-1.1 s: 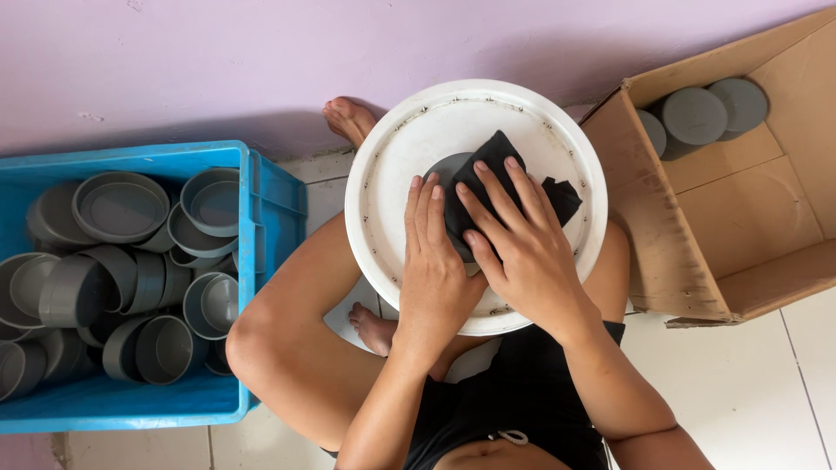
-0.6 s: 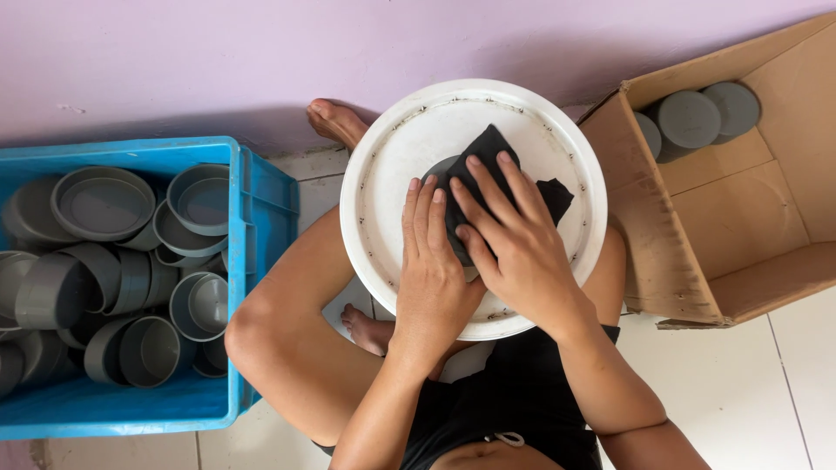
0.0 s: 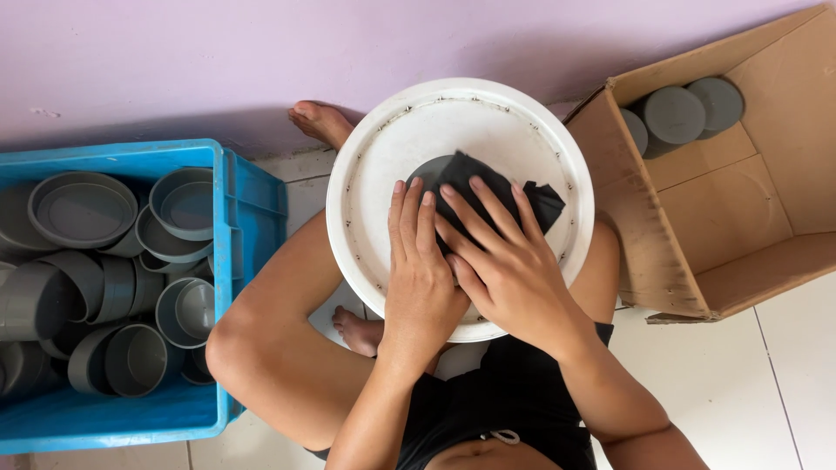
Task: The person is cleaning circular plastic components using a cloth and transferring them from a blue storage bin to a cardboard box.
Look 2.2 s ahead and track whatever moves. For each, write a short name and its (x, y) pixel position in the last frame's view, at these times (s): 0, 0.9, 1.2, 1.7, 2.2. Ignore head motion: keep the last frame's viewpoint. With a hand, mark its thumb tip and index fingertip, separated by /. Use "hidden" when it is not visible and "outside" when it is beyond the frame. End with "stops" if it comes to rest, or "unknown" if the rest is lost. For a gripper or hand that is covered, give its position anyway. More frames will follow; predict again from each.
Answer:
black cloth: (486, 198) (497, 177) (501, 207) (506, 186) (506, 178)
left hand: (451, 247)/(430, 194) (481, 251)/(440, 197) (471, 262)/(435, 198) (487, 252)/(446, 199) (485, 256)/(457, 203)
right hand: (455, 252)/(433, 214) (468, 219)/(459, 172) (481, 257)/(467, 224) (470, 241)/(462, 197) (466, 227)/(465, 175)

